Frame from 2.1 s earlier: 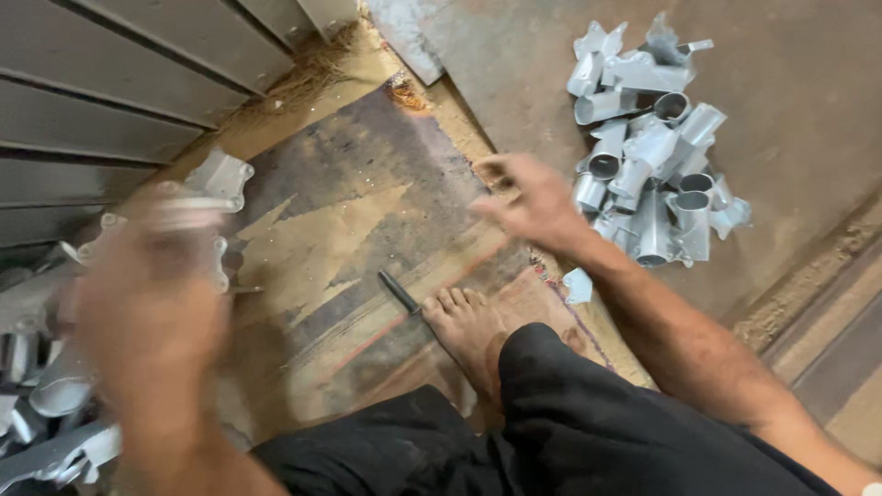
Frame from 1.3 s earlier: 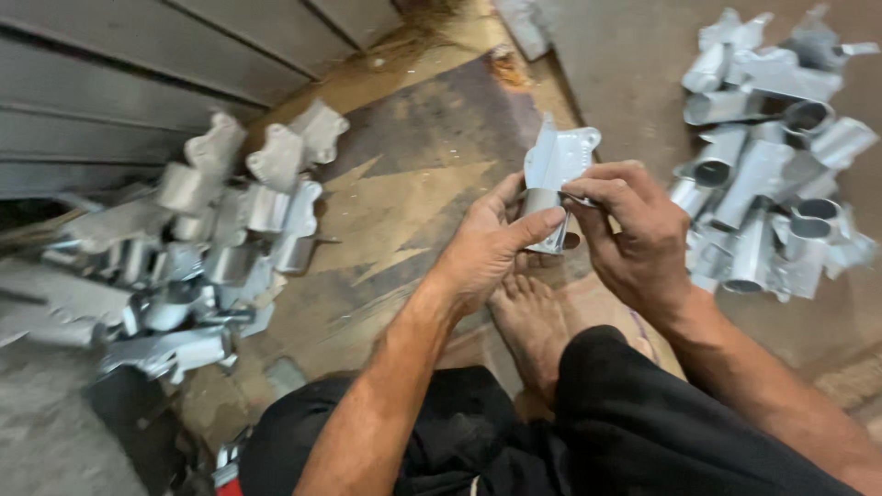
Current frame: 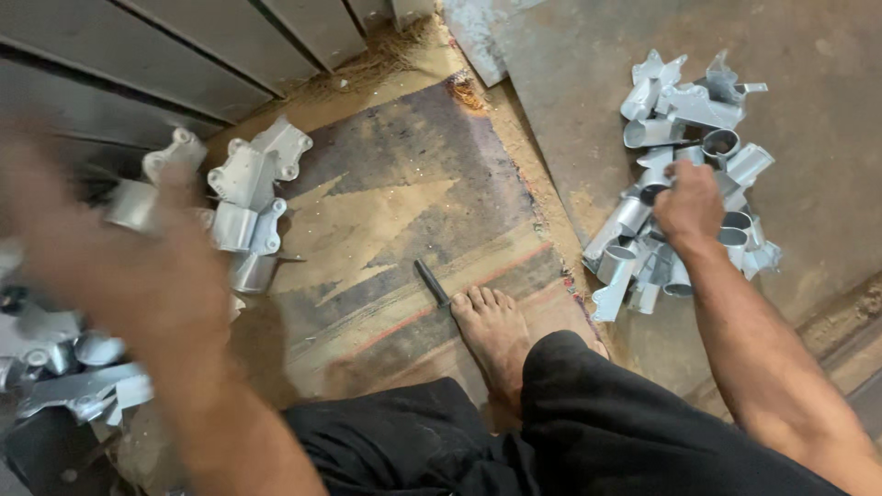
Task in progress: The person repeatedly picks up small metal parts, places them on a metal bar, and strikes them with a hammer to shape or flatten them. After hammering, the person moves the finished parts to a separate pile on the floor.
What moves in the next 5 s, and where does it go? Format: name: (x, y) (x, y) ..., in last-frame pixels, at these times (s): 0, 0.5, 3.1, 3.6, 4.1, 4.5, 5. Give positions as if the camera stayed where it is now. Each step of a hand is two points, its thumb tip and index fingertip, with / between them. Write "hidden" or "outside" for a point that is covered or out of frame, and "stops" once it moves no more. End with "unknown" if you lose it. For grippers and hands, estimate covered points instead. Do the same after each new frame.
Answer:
silver metal tube bracket: (659, 186) (462, 209) hidden hidden hidden hidden hidden
silver metal tube bracket: hidden hidden hidden hidden (607, 269) (487, 135) (470, 204)
left hand: (178, 185)/(101, 160) (453, 171)/(483, 198) unknown
right hand: (664, 183)/(671, 161) (487, 286)/(478, 260) (480, 312)/(484, 300) (483, 275)/(486, 251) (609, 264)/(611, 240) (549, 186)/(541, 180) (501, 245)/(495, 213)

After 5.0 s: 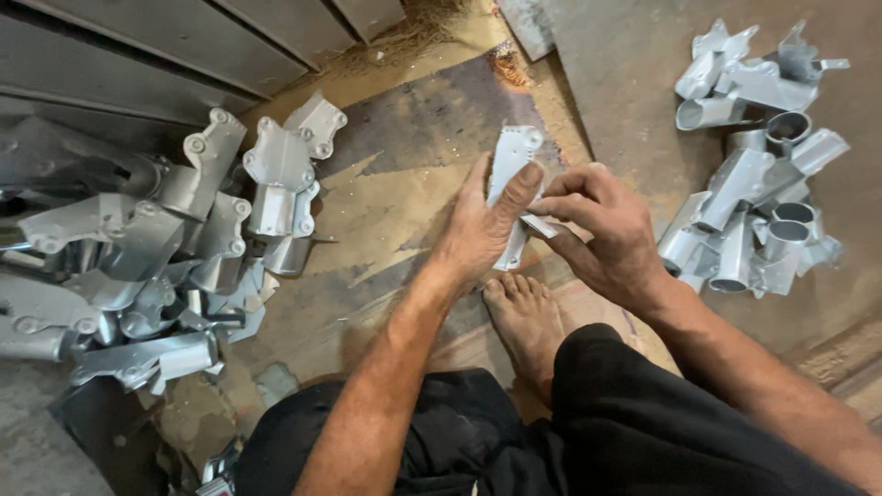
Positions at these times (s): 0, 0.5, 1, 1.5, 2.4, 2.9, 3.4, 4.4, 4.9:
silver metal tube bracket: (515, 190) (530, 179) (495, 254) (392, 250) (83, 237) (83, 237) hidden hidden hidden
silver metal tube bracket: (733, 186) (733, 186) (733, 186) (719, 191) (538, 188) (545, 225) (119, 241) (78, 243) hidden
silver metal tube bracket: hidden hidden hidden hidden (713, 240) (713, 240) (613, 227) (563, 183) (492, 209)
left hand: (532, 171)/(524, 158) (563, 218)/(515, 154) (522, 244)/(516, 206) (373, 159)/(324, 79) (540, 200)/(541, 173) (548, 218)/(543, 202) (153, 205)/(50, 185) (564, 216)/(533, 151) (462, 219)/(462, 184)
right hand: (544, 233)/(540, 200) (562, 224)/(550, 187) (544, 228)/(537, 209) (726, 177)/(749, 169) (574, 234)/(565, 193) (570, 213)/(566, 198) (608, 240)/(614, 221) (578, 201)/(569, 176) (556, 246)/(557, 202)

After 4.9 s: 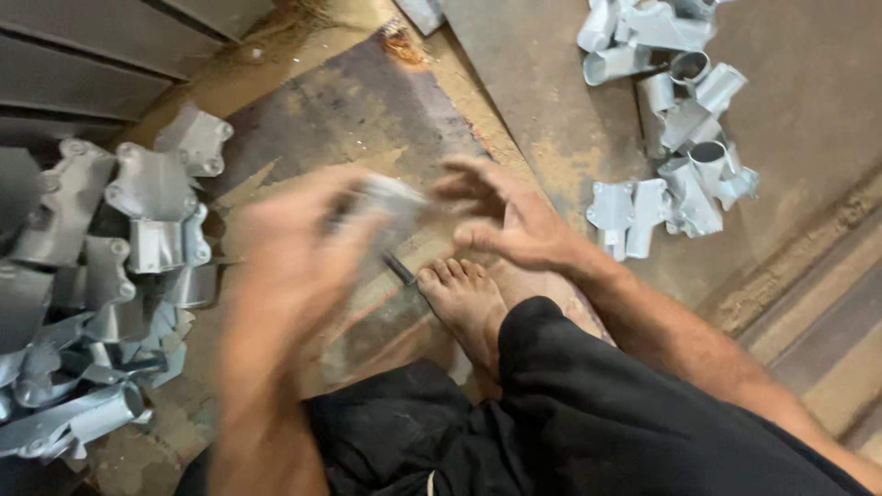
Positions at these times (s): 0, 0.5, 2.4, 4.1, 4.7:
silver metal tube bracket: (689, 197) (667, 199) hidden hidden hidden
silver metal tube bracket: (706, 101) (706, 101) (706, 101) (688, 132) (373, 164)
right hand: (477, 227)/(472, 181) (648, 174)/(662, 159) (611, 229)/(613, 216) (699, 103)/(724, 96) (462, 209)/(472, 201)

